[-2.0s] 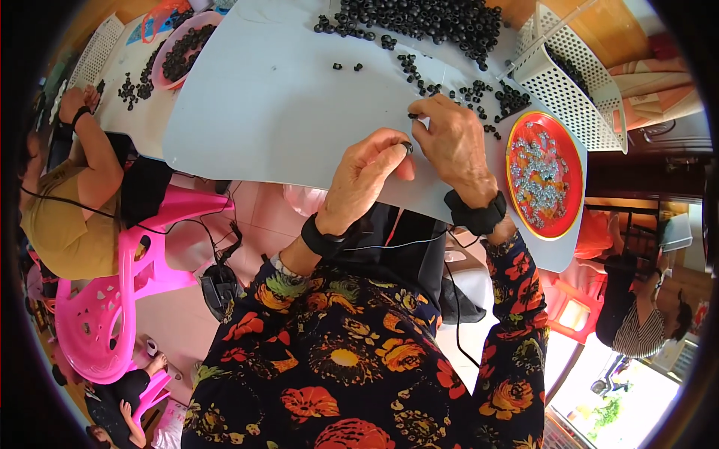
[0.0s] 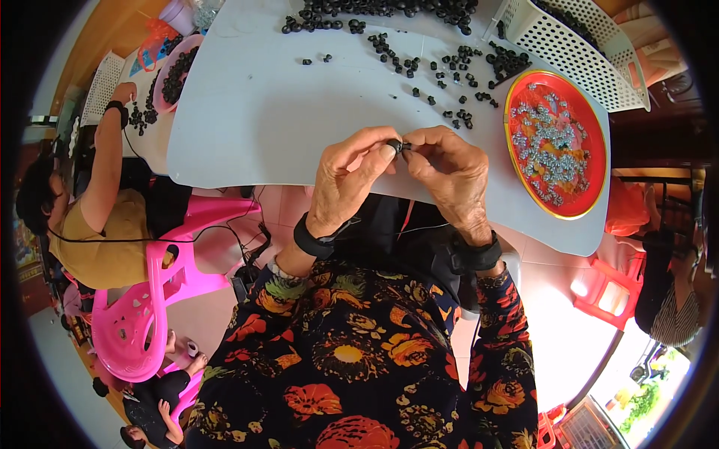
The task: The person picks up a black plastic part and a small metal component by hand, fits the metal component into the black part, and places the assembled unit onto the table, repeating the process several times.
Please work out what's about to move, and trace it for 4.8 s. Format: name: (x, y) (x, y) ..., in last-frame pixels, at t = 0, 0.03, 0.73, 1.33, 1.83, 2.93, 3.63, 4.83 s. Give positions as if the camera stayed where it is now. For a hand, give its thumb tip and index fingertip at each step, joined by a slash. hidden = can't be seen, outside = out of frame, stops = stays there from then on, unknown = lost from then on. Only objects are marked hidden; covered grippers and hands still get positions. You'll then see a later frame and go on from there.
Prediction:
black plastic ring: (394, 146) (394, 145) (389, 145) (393, 146) (388, 155) (390, 168) (394, 155) hidden
small black plastic insert: (407, 146) (406, 147) (402, 150) (402, 152) (398, 160) hidden hidden hidden
left hand: (390, 150)/(398, 139) (388, 149)/(396, 137) (387, 147)/(393, 140) (390, 149)/(397, 142) (380, 159)/(387, 146) (390, 163)/(393, 169) (385, 151)/(395, 158) (380, 157)/(392, 161)
right hand: (410, 157)/(409, 143) (411, 156)/(410, 143) (404, 162)/(405, 148) (403, 163)/(405, 151) (399, 173)/(400, 161) (388, 181)/(388, 162) (392, 167)/(392, 150) (466, 47)/(456, 29)

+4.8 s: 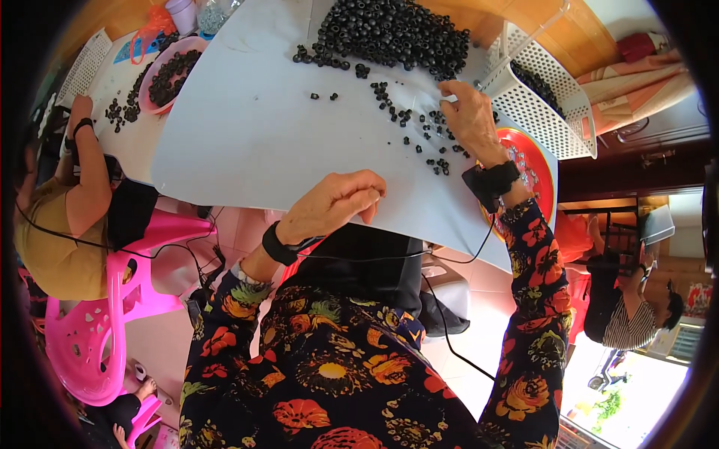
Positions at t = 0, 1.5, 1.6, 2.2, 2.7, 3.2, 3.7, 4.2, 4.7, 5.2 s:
black plastic ring: hidden (380, 160) (380, 162) (384, 165) (390, 171) (389, 173) (390, 176) (392, 179) (388, 172) (386, 171)
small metal component: hidden hidden hidden hidden hidden hidden hidden (431, 126) (396, 174) (390, 175)
left hand: (372, 194)/(380, 198) (367, 159)/(382, 159) (366, 157)/(380, 159) (374, 156)/(388, 167) (385, 165)/(396, 172) (384, 168)/(394, 173) (383, 174)/(392, 181) (387, 181)/(392, 186) (381, 168)/(391, 176) (378, 168)/(391, 173)
right hand: (449, 102)/(443, 86) (379, 174)/(376, 154) (380, 175)/(376, 157) (382, 183)/(386, 154) (384, 186)/(389, 166) (385, 190)/(388, 166) (455, 125)/(453, 113) (441, 129)/(435, 121) (399, 182)/(399, 170) (390, 182)/(394, 174)

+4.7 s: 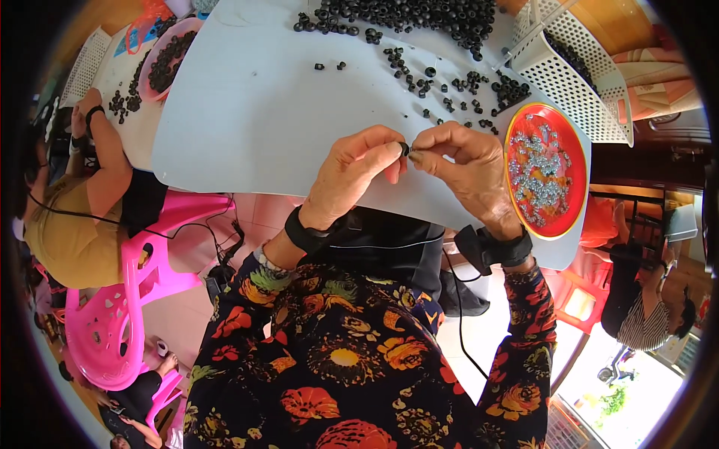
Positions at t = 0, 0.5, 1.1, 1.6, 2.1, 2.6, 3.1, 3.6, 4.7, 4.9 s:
black plastic ring: (403, 149) (402, 148) (392, 148) (398, 147) (401, 147) (398, 145) (400, 152) (403, 154) (407, 163) (409, 168)
small black plastic insert: hidden hidden hidden hidden (447, 88) (420, 151) (408, 160) (410, 160) hidden hidden
left hand: (395, 146)/(407, 154) (392, 146)/(408, 150) (386, 142)/(398, 147) (389, 143)/(402, 147) (391, 144)/(406, 149) (387, 143)/(401, 148) (394, 151)/(403, 152) (398, 151)/(406, 154) (398, 158)/(408, 162) (402, 160)/(411, 170)
right hand: (416, 161)/(416, 147) (406, 160)/(411, 151) (410, 160)/(409, 151) (457, 115)/(453, 102) (450, 90)/(451, 83) (421, 160)/(421, 143) (410, 169)/(413, 155) (408, 170)/(416, 155) (406, 174)/(413, 154) (403, 183)/(405, 156)

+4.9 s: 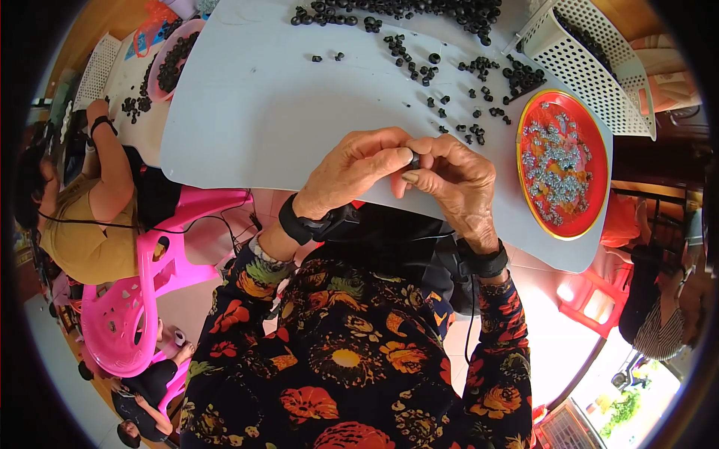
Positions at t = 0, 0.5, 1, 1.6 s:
left hand: (404, 153)/(416, 163) (407, 158)/(418, 170) (405, 136)/(421, 153) (402, 141)/(415, 170)
right hand: (407, 177)/(409, 148) (410, 179)/(415, 154) (410, 170)/(414, 136) (421, 164)/(421, 151)

